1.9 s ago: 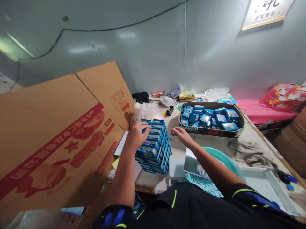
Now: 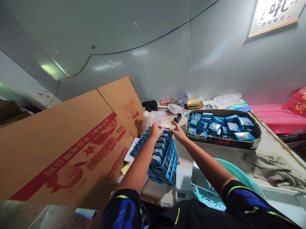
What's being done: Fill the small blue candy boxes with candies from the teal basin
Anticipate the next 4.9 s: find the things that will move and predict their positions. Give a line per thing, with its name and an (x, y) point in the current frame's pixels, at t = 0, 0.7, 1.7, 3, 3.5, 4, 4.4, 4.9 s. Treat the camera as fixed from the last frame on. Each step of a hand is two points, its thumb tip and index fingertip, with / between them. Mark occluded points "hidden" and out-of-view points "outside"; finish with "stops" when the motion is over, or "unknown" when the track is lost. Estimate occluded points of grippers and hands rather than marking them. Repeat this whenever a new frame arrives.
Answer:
clear sheet of sticker strips: (204, 179) (212, 173) (210, 179) (210, 179) (210, 171) (210, 170) (217, 177) (221, 178)
blue display cards of candy boxes: (160, 145) (165, 140) (160, 148) (149, 141) stops
left hand: (164, 128)/(161, 121) (170, 145)/(170, 140) (164, 168)/(149, 164) (188, 154)/(188, 149) (203, 172)/(202, 166) (196, 158)/(193, 157) (208, 165)/(210, 152) (216, 176)/(219, 173)
right hand: (169, 131)/(169, 123) (210, 168)/(208, 161) unknown

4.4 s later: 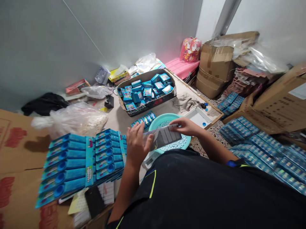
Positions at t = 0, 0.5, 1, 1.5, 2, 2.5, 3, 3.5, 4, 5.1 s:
clear sheet of sticker strips: (163, 137) (165, 135) (162, 134) (155, 136) (149, 128) (154, 137) (155, 131) (149, 132) (155, 143) (159, 145)
left hand: (150, 135)/(145, 124) (158, 140)/(159, 136) (152, 136)/(147, 131) (147, 135)/(147, 137) (138, 132)/(137, 134) (149, 135)/(149, 137) (145, 134)/(145, 136) (139, 134)/(138, 135) (151, 139)/(151, 139) (156, 138)/(155, 141)
right hand: (170, 130)/(168, 129) (169, 129)/(166, 129) (172, 125)/(169, 125) (160, 127)/(154, 127) (159, 131)/(155, 128) (157, 127)/(154, 126) (160, 133)/(158, 131) (166, 137)/(162, 132) (160, 135)/(148, 128) (161, 133)/(157, 121)

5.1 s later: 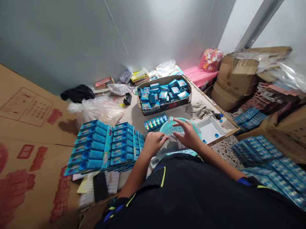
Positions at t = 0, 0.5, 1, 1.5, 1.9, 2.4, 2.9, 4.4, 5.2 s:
clear sheet of sticker strips: (170, 144) (169, 144) (172, 141) (171, 142) (171, 142) (176, 139) stops
left hand: (168, 137)/(166, 140) (168, 137)/(167, 139) (168, 140)/(170, 139) (168, 137)/(171, 137) (166, 137)/(170, 137) (160, 131)/(162, 126) (144, 152)/(145, 149) (117, 163)/(119, 161) (117, 164)/(123, 170)
right hand: (175, 133)/(172, 121) (174, 137)/(171, 128) (175, 138)/(172, 131) (175, 138)/(170, 136) (173, 140)/(171, 139) (176, 133)/(174, 132) (154, 148)/(143, 149) (131, 162)/(127, 154) (126, 163)/(126, 161)

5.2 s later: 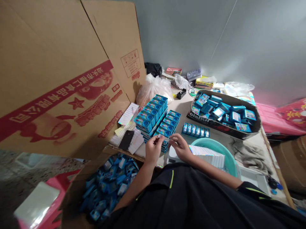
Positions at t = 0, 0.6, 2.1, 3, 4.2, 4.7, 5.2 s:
left hand: (164, 136)/(162, 143) (161, 137)/(161, 142) (210, 151)/(214, 147) (209, 152)/(210, 148) (206, 151)/(207, 149) (210, 156)/(208, 147) (210, 155)/(206, 146)
right hand: (170, 141)/(169, 139) (167, 141)/(171, 140) (216, 154)/(215, 152) (213, 152)/(210, 148) (213, 151)/(213, 139) (214, 156)/(211, 150) (213, 156)/(210, 151)

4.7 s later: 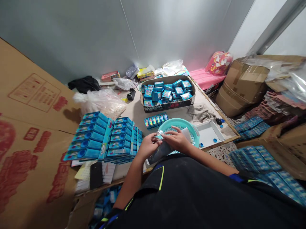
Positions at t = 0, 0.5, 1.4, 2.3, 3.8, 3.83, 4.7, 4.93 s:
clear sheet of sticker strips: (168, 145) (169, 144) (171, 132) (167, 135) stops
left hand: (164, 142)/(162, 135) (164, 141)/(162, 134) (165, 130)/(164, 123) (118, 143)/(119, 143) (113, 149)/(110, 144) (113, 149)/(110, 144) (114, 146)/(120, 147) (115, 147)/(118, 146)
right hand: (166, 140)/(160, 137) (168, 140)/(162, 138) (183, 136)/(181, 135) (131, 146)/(133, 146) (135, 153)/(141, 155) (136, 153)/(141, 155) (124, 149)/(130, 152) (124, 147)/(129, 150)

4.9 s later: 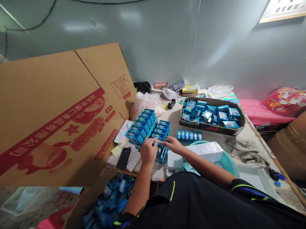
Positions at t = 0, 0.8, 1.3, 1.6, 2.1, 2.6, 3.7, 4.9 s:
left hand: (156, 139)/(158, 139) (155, 144)/(157, 140) (154, 143)/(154, 140) (159, 143)/(156, 135) (157, 141)/(160, 140) (157, 140)/(156, 137) (152, 139)/(154, 133) (173, 142)/(170, 142)
right hand: (161, 143)/(163, 148) (163, 147)/(167, 152) (168, 135)/(170, 142) (162, 139)/(166, 145) (163, 140)/(168, 148) (162, 142)/(167, 148) (160, 146)/(168, 152) (179, 127)/(174, 134)

